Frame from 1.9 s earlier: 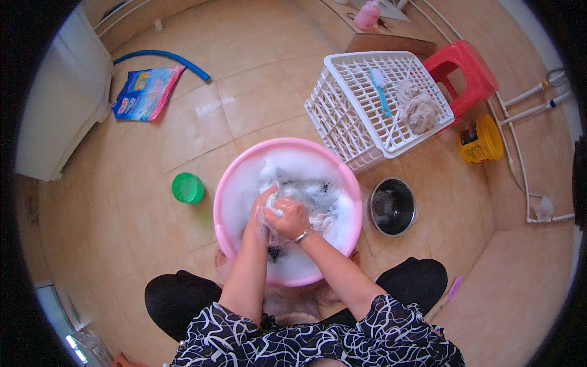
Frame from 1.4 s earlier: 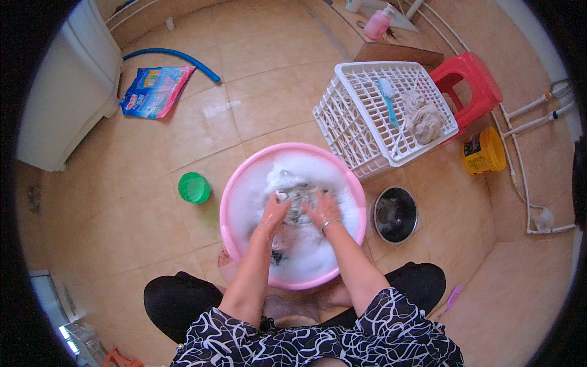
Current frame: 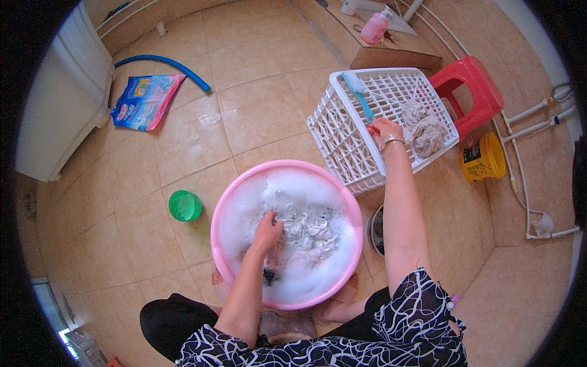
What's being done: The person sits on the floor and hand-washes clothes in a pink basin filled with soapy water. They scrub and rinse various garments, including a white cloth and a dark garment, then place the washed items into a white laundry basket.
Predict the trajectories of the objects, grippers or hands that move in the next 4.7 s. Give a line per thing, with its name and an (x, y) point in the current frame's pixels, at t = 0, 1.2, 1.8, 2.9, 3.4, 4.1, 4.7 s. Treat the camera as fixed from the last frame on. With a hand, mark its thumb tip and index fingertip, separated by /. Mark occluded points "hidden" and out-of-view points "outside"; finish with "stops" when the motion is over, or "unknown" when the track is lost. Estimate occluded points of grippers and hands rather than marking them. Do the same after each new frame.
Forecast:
white patterned garment: (303, 229) (285, 234) (266, 210) (285, 214) (267, 223) (293, 211) (293, 217)
black garment: (270, 274) hidden (309, 233) (287, 258) stops
left hand: (281, 222)/(275, 215) (279, 220)/(285, 219) (249, 191)/(263, 185) (271, 213)/(268, 203) (263, 211)/(273, 206) (272, 205)/(279, 208) (284, 206)/(290, 203)
right hand: (373, 120)/(374, 119) (282, 223)/(292, 217) (284, 249)/(284, 239) (305, 219)/(311, 209) (260, 245)/(264, 226) (290, 216)/(297, 210) (303, 198)/(309, 201)

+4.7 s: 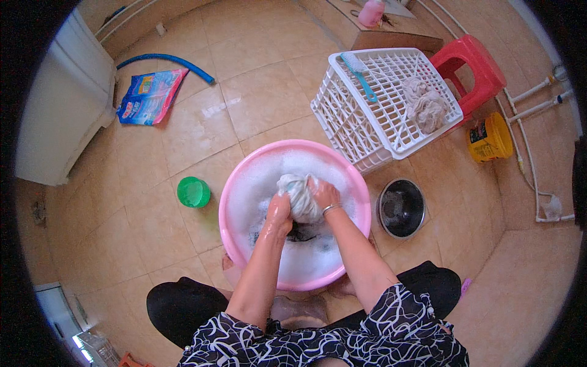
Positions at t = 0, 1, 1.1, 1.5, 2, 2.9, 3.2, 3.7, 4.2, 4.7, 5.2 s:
white patterned garment: (300, 197) (313, 207) (312, 206) (300, 203) (293, 224) (304, 207) (305, 192) (302, 192) (312, 223) (282, 215) (299, 204)
left hand: (291, 186)/(296, 183) (302, 183)/(315, 185) (301, 184)/(308, 190) (285, 185)/(300, 179) (301, 199)/(310, 198) (283, 218)/(280, 216) (260, 181)/(266, 181) (235, 178)/(240, 174) (297, 202)/(291, 202) (283, 199)/(293, 201) (284, 196)/(281, 192)
right hand: (310, 178)/(316, 181) (330, 183)/(311, 183) (327, 185)/(319, 183) (303, 185)/(306, 170) (285, 236)/(283, 222) (325, 220)/(327, 214) (358, 165)/(352, 173) (380, 152)/(374, 160) (314, 206)/(319, 191) (283, 210)/(292, 208) (317, 208)/(327, 207)

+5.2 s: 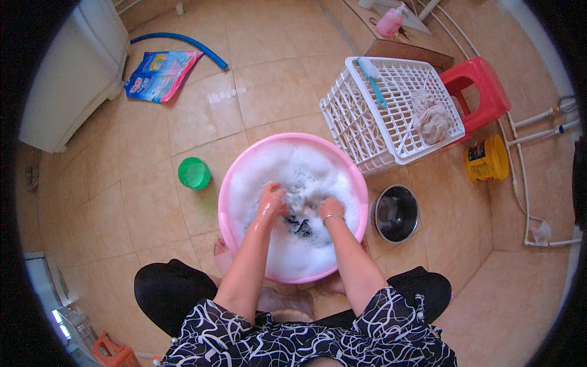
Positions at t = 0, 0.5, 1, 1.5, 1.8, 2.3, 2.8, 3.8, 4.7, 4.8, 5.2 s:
white patterned garment: (299, 197) (303, 198) (306, 202) (295, 201) (297, 208) (319, 202) (416, 129) stops
pale pink garment: hidden hidden hidden hidden hidden hidden hidden (284, 200) (278, 188) (276, 189) (288, 187)
black garment: (299, 226) (299, 226) (299, 226) (299, 226) (299, 226) (299, 226) (299, 226) (307, 183) (312, 193) (314, 206) (299, 221)
left hand: (285, 188)/(281, 184) (293, 186)/(303, 184) (289, 187)/(301, 184) (282, 181)/(298, 176) (289, 184)/(298, 186) (307, 184)/(313, 186) (293, 217)/(284, 211) (278, 198)/(265, 182) (256, 157)/(271, 154) (260, 159)/(271, 156) (281, 160)/(288, 156)
right hand: (315, 204)/(324, 204) (311, 178)/(310, 176) (325, 180)/(315, 180) (298, 192)/(301, 176) (281, 215)/(294, 197) (315, 183)/(319, 181) (399, 140)/(401, 138) (327, 193)/(334, 184) (295, 232)/(299, 230) (310, 201)/(314, 189) (298, 242)/(298, 239)

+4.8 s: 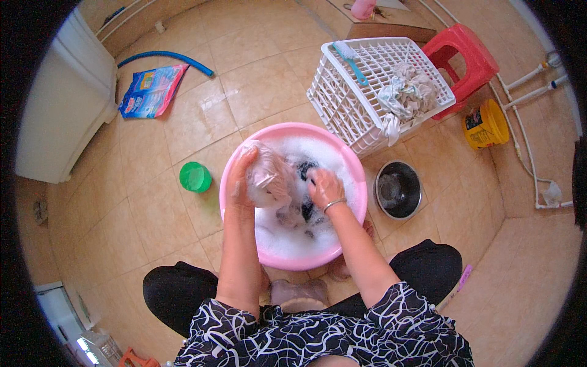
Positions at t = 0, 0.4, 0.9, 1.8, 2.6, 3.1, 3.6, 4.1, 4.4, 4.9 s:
pale pink garment: (269, 176) (278, 173) (322, 174) (301, 188) (317, 176) (322, 175) (317, 180) (302, 166) (305, 160) (296, 179)
black garment: (308, 188) (299, 207) (277, 168) stops
left hand: (249, 150)/(260, 147) (268, 148)/(275, 144) (309, 197)/(300, 179) (302, 195)/(302, 196) (294, 160)/(298, 162) (284, 172)/(276, 167) (269, 159)/(277, 161) (277, 105)/(275, 108) (271, 113)/(268, 115) (320, 159)/(327, 165)
right hand: (309, 187)/(311, 175) (304, 230)/(304, 228) (335, 177)/(340, 181) (309, 166)/(313, 161) (353, 131)/(344, 144) (379, 136)/(383, 133) (370, 155)/(376, 152) (364, 180)/(359, 175) (358, 150)/(357, 143) (320, 149)/(327, 146)

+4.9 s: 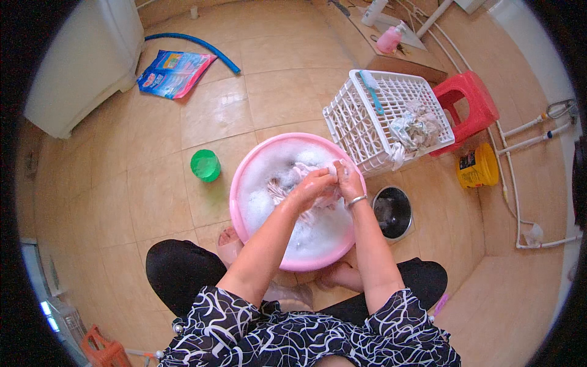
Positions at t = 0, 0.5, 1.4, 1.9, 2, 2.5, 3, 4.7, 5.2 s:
pale pink garment: (307, 185) (306, 192) (322, 161) (301, 183) (297, 185) (294, 187) (293, 187) (300, 194) (298, 196)
left hand: (336, 170)/(338, 177) (306, 185)/(313, 188) (290, 171)/(306, 169) (261, 153)/(263, 152) (268, 159)/(267, 155) (303, 197)/(303, 212) (293, 190)/(300, 188) (302, 193)/(309, 198) (290, 185)/(299, 183)
right hand: (334, 162)/(338, 161) (315, 181)/(317, 188) (366, 123)/(345, 124) (352, 174)/(349, 170) (342, 183)/(344, 182) (308, 197)/(312, 197) (299, 188)/(297, 194) (302, 196)/(304, 197) (307, 196)/(309, 202)

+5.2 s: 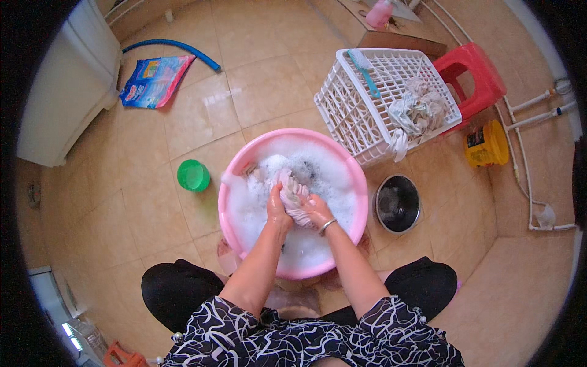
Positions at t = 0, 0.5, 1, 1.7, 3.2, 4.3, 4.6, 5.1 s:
pale pink garment: (293, 196) (301, 200) (312, 195) (288, 197) (293, 182) (288, 182) (293, 183) (319, 197)
left hand: (283, 186)/(293, 182) (293, 195)/(302, 204) (319, 201)/(320, 197) (289, 183)/(298, 183) (271, 165)/(270, 173) (278, 164)/(291, 164) (295, 175)/(299, 174) (329, 203)/(334, 201)
right hand: (302, 196)/(307, 200) (305, 199)/(310, 199) (324, 180)/(326, 191) (292, 193)/(299, 196) (323, 198)/(325, 197) (300, 194)/(303, 189) (300, 174)/(302, 182) (317, 181)/(325, 174)

